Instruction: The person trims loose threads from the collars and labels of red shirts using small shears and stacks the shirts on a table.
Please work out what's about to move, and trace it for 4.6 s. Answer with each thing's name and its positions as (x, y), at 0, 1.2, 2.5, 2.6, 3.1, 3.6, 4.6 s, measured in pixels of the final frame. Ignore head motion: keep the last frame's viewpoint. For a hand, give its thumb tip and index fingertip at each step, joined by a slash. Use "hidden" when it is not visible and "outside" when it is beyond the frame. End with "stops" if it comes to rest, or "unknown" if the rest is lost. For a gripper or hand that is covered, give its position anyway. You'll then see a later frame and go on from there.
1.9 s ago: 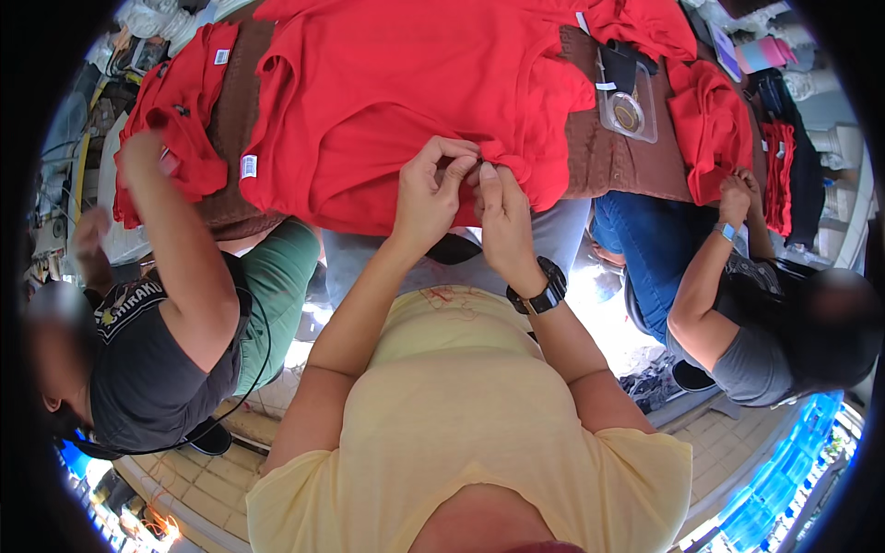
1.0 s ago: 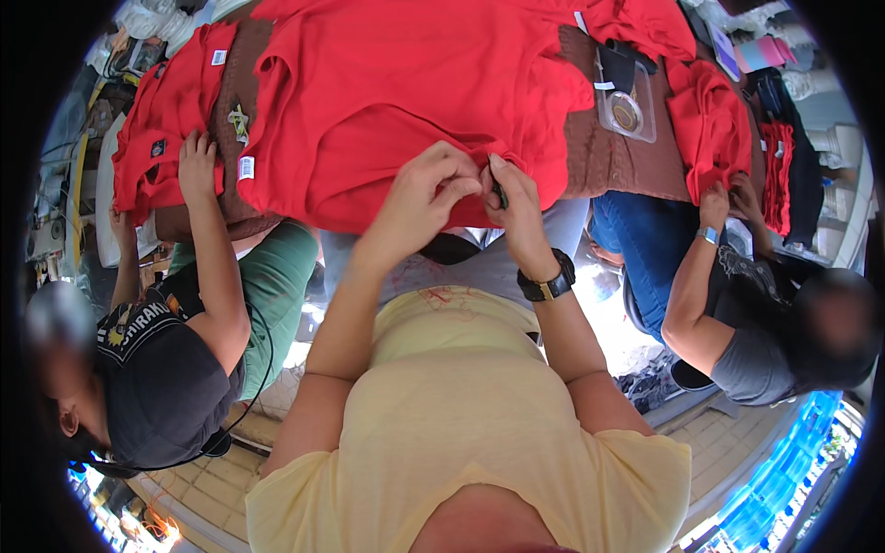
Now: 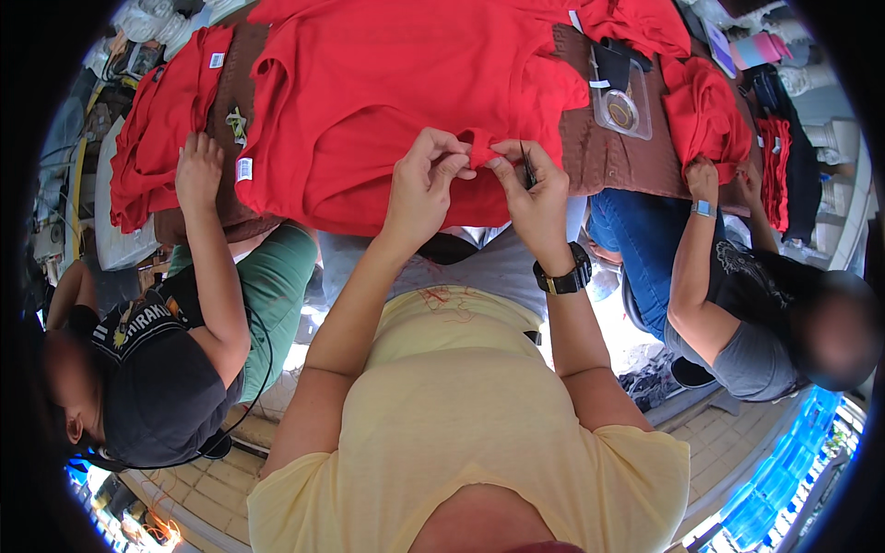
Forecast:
small black thread shears: (527, 166) (487, 189) (476, 171) (473, 172) (488, 194) (493, 192) (516, 148)
left hand: (466, 160)/(463, 143) (470, 161)/(467, 162) (462, 153)/(461, 152) (466, 155)/(465, 154) (471, 160)/(474, 154) (471, 160)/(470, 152) (455, 224)/(441, 211)
right hand: (494, 161)/(498, 151) (492, 162)/(474, 194) (484, 169)/(472, 187) (481, 165)/(470, 189) (486, 157)/(480, 190) (491, 154)/(482, 191) (496, 169)/(491, 140)

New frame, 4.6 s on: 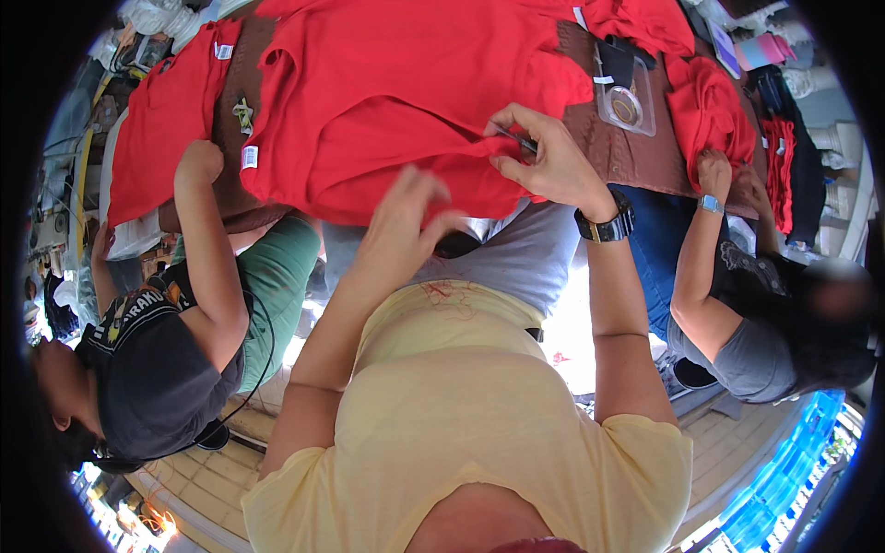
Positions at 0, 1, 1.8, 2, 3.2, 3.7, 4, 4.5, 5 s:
red shirt with a black label: (422, 83) (425, 85) (425, 85) (425, 84) (408, 68) (405, 85) (414, 90) stops
small black thread shears: (520, 140) (504, 160) (546, 173) (526, 152) (663, 74) (470, 125) (526, 144) (511, 131) (518, 128)
left hand: (459, 215)/(445, 202) (474, 154)/(471, 153) (463, 221)/(451, 205) (476, 158)/(463, 141) (374, 156)/(361, 124) (399, 158)/(393, 135) (385, 156)/(383, 138) (472, 156)/(465, 143) (450, 136)/(447, 139)
right hand: (500, 160)/(495, 132) (507, 164)/(498, 177) (530, 147)/(527, 172) (496, 160)/(515, 145) (621, 61)/(636, 53) (460, 130)/(450, 114) (497, 151)/(498, 144) (490, 134)/(494, 131) (492, 127)/(496, 122)

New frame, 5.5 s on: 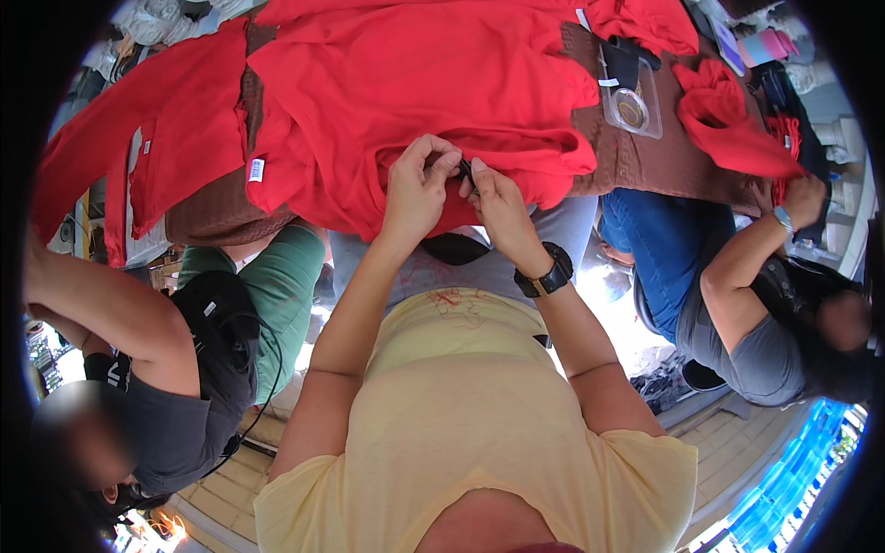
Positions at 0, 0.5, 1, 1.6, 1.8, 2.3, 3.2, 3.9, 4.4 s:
small black thread shears: (467, 173) (468, 172) (551, 180) (581, 112) (567, 138) (532, 144) (506, 121) (518, 96) (495, 163)
left hand: (452, 153)/(453, 157) (455, 160)/(456, 162) (387, 215)/(386, 192) (337, 128)/(327, 106) (411, 151)/(405, 131) (368, 150)/(354, 133) (466, 151)/(457, 146) (471, 132)/(468, 131) (476, 142)/(478, 140)
right hand: (477, 163)/(467, 198) (474, 160)/(469, 197) (527, 172)/(544, 151) (548, 107)/(566, 78) (529, 130)/(544, 112) (501, 150)/(510, 132) (486, 121)/(493, 111) (490, 82)/(498, 72) (503, 129)/(477, 162)

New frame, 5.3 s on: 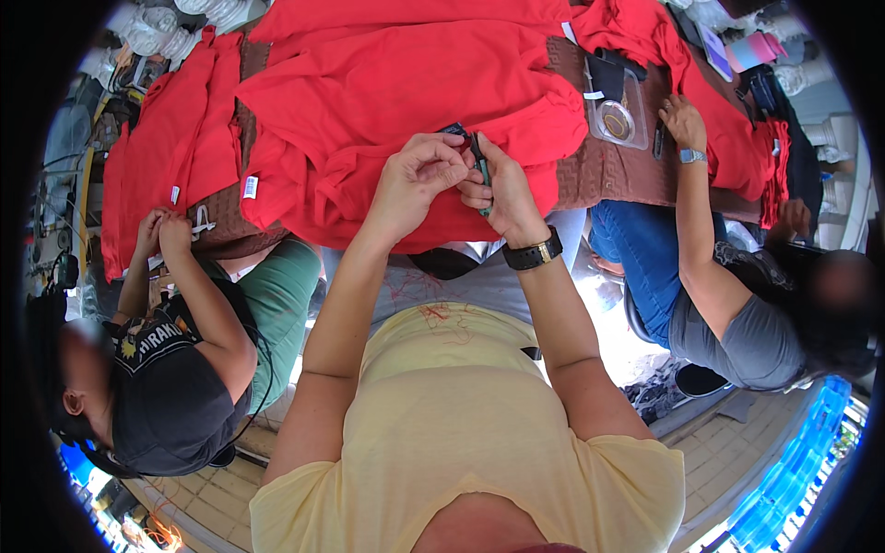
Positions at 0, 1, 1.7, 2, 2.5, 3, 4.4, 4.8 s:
red shirt with a black label: (412, 105) (404, 112) (401, 117) (398, 119) (394, 117) (390, 125) (414, 142) (420, 161)
small black thread shears: (481, 166) (479, 125) (426, 180) (426, 181) (409, 150) (510, 195) (570, 54) (446, 140)
left hand: (463, 168)/(462, 167) (403, 150)/(398, 151) (405, 166)/(406, 166) (404, 169)/(405, 168) (342, 196)/(326, 194) (333, 195)/(326, 185) (361, 136)/(354, 122) (409, 136)/(405, 109)
right hand: (485, 133)/(473, 163) (459, 120)/(471, 120) (431, 159)/(421, 194) (428, 159)/(422, 192) (382, 152)/(384, 132) (460, 194)/(468, 175) (531, 61)/(551, 51) (427, 151)/(433, 132)

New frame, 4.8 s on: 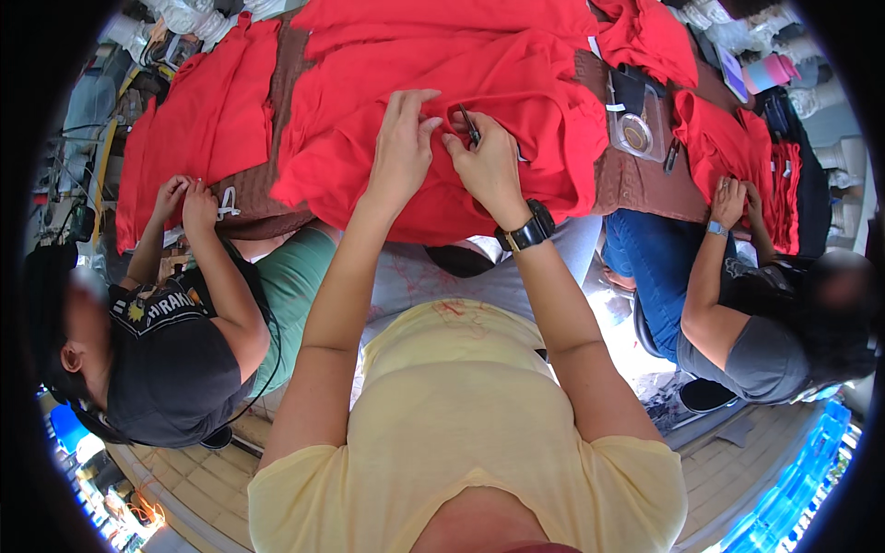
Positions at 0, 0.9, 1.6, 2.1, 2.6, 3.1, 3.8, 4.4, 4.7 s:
red shirt with a black label: (445, 145) (449, 126) (449, 124) (450, 124) (444, 126) (441, 126) (442, 119) stops
small black thread shears: (470, 129) (513, 162) (491, 171) (500, 172) (503, 181) (503, 179) (526, 157) (528, 160) (512, 172)
left hand: (435, 121)/(434, 95) (470, 142)/(467, 136) (474, 147)/(472, 151) (478, 152)/(478, 149) (480, 158)/(482, 154) (477, 157)/(479, 154) (471, 141)/(472, 143) (483, 139)/(484, 141) (480, 142)/(481, 146)
right hand: (452, 137)/(459, 120) (496, 164)/(487, 141) (503, 162)/(484, 185) (500, 151)/(485, 176) (496, 149)/(492, 178) (497, 145)/(495, 178) (503, 157)/(498, 152) (508, 153)/(504, 151) (519, 157)/(501, 174)

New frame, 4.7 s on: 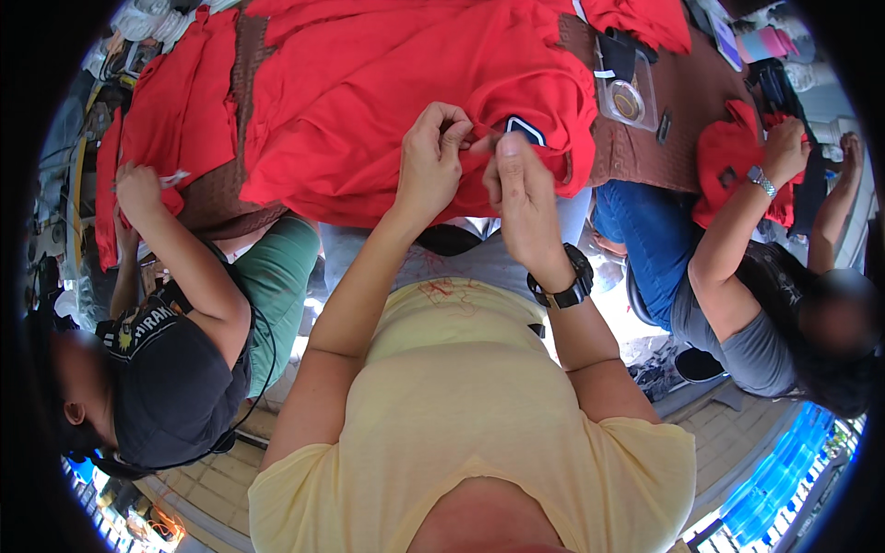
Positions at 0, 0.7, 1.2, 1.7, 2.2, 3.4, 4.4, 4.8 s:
small black thread shears: (498, 155) (490, 158) (512, 146) (488, 150) (481, 143) (504, 138) (479, 165) (483, 168)
left hand: (462, 121)/(463, 125) (460, 126)/(460, 127) (464, 128)/(463, 123) (470, 133)/(466, 132) (464, 137)/(461, 136) (457, 138)/(457, 138) stops
right hand: (505, 140)/(486, 157) (495, 144)/(484, 170) (489, 141)/(497, 129) (503, 147)/(487, 174) (490, 143)/(482, 168) (481, 129)/(482, 148) (489, 151)/(473, 188) (488, 139)/(475, 183)

